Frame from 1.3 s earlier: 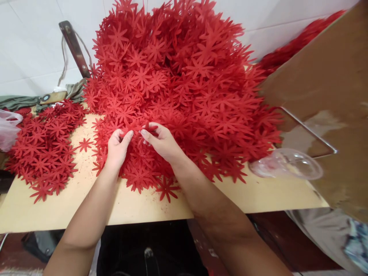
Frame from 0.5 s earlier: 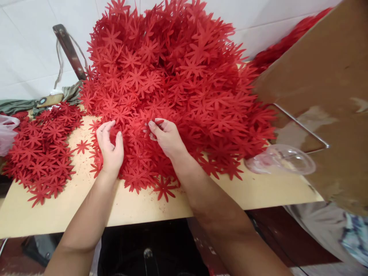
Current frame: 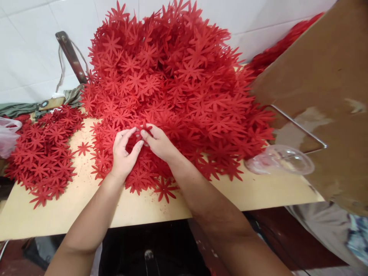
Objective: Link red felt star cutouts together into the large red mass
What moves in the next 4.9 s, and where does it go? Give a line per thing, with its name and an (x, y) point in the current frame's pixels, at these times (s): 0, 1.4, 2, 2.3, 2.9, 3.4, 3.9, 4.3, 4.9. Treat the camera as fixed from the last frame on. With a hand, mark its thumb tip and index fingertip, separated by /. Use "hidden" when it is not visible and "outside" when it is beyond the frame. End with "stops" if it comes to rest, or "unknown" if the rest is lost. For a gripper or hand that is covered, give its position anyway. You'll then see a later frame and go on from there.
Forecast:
small stack of red felt star cutouts: (140, 131) (141, 133) (134, 136) (132, 136) (134, 133) (130, 138) (148, 130) (142, 131) (134, 136)
left hand: (141, 142)/(137, 129) (104, 127)/(101, 129) (131, 137)/(132, 132) (126, 135)/(126, 132) (134, 137)/(132, 137) (121, 133)/(123, 136) (90, 128)/(88, 135) (122, 131)/(116, 125) (129, 134)/(127, 133)
right hand: (138, 129)/(138, 132) (135, 138)/(139, 138) (133, 137)/(137, 140) (132, 137)/(136, 136) (133, 135)/(140, 140) (130, 139)/(136, 139) (144, 126)/(149, 130) (140, 128)/(145, 137) (136, 132)/(140, 141)

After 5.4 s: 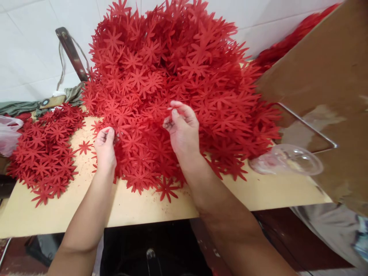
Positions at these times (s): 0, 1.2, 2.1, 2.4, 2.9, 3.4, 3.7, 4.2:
small stack of red felt star cutouts: (166, 114) (138, 135) (145, 121) (133, 133) (135, 133) (133, 134) (134, 135) (138, 132)
left hand: (116, 128)/(113, 131) (135, 137)/(133, 140) (124, 129)/(119, 133) (130, 135)/(129, 133) (131, 135)/(131, 135) (133, 133)/(128, 138) (130, 132)/(125, 138) (111, 129)/(111, 135)
right hand: (169, 111)/(166, 106) (137, 130)/(141, 138) (151, 124)/(154, 118) (134, 135)/(143, 142) (133, 137)/(136, 139) (131, 140)/(142, 145) (137, 136)/(143, 144) (140, 136)/(149, 142)

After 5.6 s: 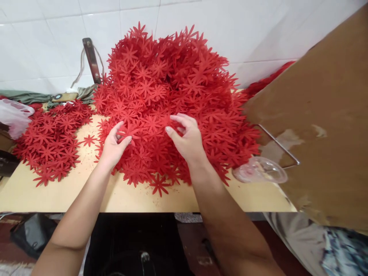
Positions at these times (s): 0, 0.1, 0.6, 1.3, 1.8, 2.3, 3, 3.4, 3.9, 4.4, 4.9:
small stack of red felt star cutouts: (126, 133) (129, 135) (146, 138) (142, 136) (142, 134) (147, 133) (152, 128) (153, 133) (151, 133) (147, 135) (149, 126)
left hand: (134, 137)/(127, 126) (136, 139)/(131, 128) (143, 139)/(140, 146) (146, 142)/(143, 132) (146, 137)/(143, 135) (147, 138)/(148, 133) (131, 130)/(129, 127) (142, 138)/(140, 128) (140, 134)/(139, 134) (142, 136)/(139, 131) (134, 130)/(137, 129)
right hand: (163, 129)/(168, 120) (164, 128)/(169, 116) (151, 128)/(151, 138) (145, 134)/(146, 137) (143, 128)/(154, 136) (147, 129)/(151, 139) (158, 138)/(160, 132) (166, 135)/(166, 133) (161, 134)/(160, 135) (154, 140)/(153, 126) (156, 130)/(157, 130)

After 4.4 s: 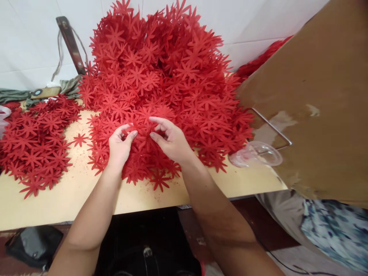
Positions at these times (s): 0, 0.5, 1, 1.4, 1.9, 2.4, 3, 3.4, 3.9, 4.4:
small stack of red felt star cutouts: (143, 130) (143, 119) (140, 129) (139, 125) (137, 130) (137, 126) (147, 124) (144, 127) (144, 129) (141, 133)
left hand: (137, 131)/(133, 126) (128, 126)/(130, 124) (144, 133)/(143, 131) (131, 128)/(130, 133) (137, 130)/(136, 140) (137, 130)/(136, 125) (118, 122)/(111, 119) (145, 133)/(144, 127) (148, 134)/(142, 130) (141, 132)/(139, 127)
right hand: (151, 134)/(148, 120) (152, 123)/(153, 124) (144, 126)/(151, 135) (147, 123)/(148, 121) (138, 126)/(145, 136) (138, 127)/(150, 133) (150, 121)/(155, 127) (146, 124)/(159, 136) (146, 128)/(155, 137) (139, 136)/(141, 136)

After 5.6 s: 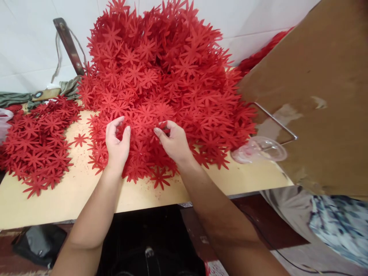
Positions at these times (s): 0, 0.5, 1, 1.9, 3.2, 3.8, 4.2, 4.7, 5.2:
small stack of red felt star cutouts: (155, 130) (144, 132) (145, 129) (158, 116) (142, 123) (142, 128) (137, 128) (135, 128) (136, 125)
left hand: (131, 127)/(126, 119) (139, 130)/(136, 129) (138, 130)/(130, 121) (128, 127)/(126, 121) (126, 126)/(120, 124) (146, 133)/(143, 127) (124, 125)/(121, 126) (136, 130)/(135, 131) (135, 126)/(126, 142)
right hand: (153, 129)/(158, 130) (144, 132)/(151, 140) (149, 128)/(155, 137) (156, 122)/(156, 117) (151, 125)/(148, 124) (143, 124)/(157, 137) (142, 132)/(144, 131) (134, 132)/(135, 127) (137, 124)/(140, 129)

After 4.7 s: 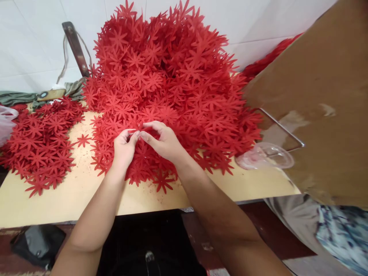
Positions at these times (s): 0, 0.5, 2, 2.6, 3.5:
small stack of red felt star cutouts: (139, 130) (140, 127) (147, 128) (143, 131) hidden
left hand: (139, 132)/(139, 133) (140, 128)/(130, 144) (147, 133)/(146, 129) (141, 135)/(140, 132) (124, 150)/(118, 141)
right hand: (138, 134)/(139, 129) (141, 126)/(144, 131) (147, 130)/(151, 126) (148, 135)/(145, 130) (137, 172)/(148, 128)

